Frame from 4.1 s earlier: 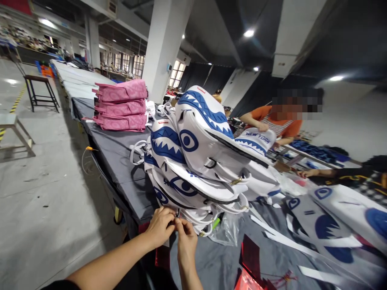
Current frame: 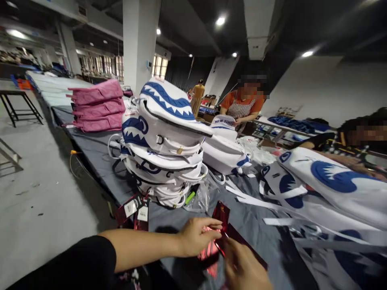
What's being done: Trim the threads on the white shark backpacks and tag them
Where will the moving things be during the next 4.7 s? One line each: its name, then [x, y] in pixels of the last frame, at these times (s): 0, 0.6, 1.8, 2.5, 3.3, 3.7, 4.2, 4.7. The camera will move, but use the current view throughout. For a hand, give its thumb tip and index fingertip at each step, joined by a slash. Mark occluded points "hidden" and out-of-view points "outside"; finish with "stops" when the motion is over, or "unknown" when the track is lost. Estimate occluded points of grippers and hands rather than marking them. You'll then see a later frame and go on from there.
red and black hang tag: [210, 248] [130, 204] [137, 205] [140, 203] [148, 210] [168, 201] [168, 201] [156, 204]
left hand: [219, 232]/[224, 225] [126, 194]/[131, 190] [160, 189]/[161, 187] [152, 185]/[161, 182] [166, 183]/[169, 185] [166, 186]/[166, 194] [162, 186]/[165, 188] [159, 187]/[165, 187]

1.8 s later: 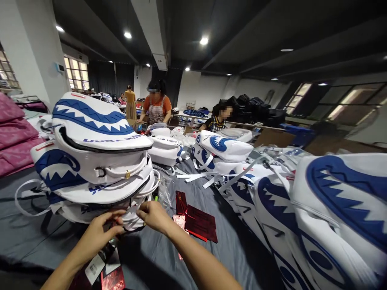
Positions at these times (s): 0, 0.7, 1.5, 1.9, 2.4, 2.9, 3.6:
red and black hang tag: [100, 261] [107, 255] [117, 253] [133, 225] [132, 225] [123, 238] [105, 262]
left hand: [122, 223]/[122, 217] [111, 225]/[119, 214] [126, 212]/[130, 210] [128, 213]/[131, 222] [123, 216]/[128, 215] [121, 219]/[126, 215] [121, 216]/[123, 215]
right hand: [138, 213]/[139, 216] [135, 213]/[132, 213] [127, 205]/[128, 208] [129, 209]/[132, 209] [125, 211]/[129, 214] [127, 210]/[128, 214] [125, 212]/[125, 216]

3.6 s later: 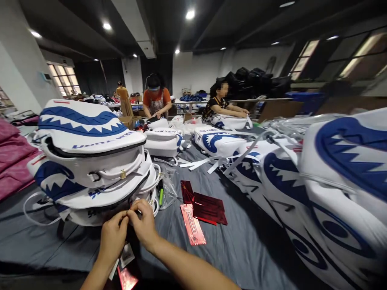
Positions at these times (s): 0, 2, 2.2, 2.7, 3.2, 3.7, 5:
red and black hang tag: [119, 259] [123, 255] [122, 255] [135, 221] stops
red and black hang tag: [193, 224] [193, 224] [193, 224] [189, 219] [187, 213] [129, 221] [82, 199]
right hand: [130, 211]/[131, 214] [126, 212]/[129, 216] [127, 212]/[130, 217] [190, 198]/[189, 201] [201, 212]/[199, 213] [147, 219]/[144, 218] [112, 179]/[115, 181]

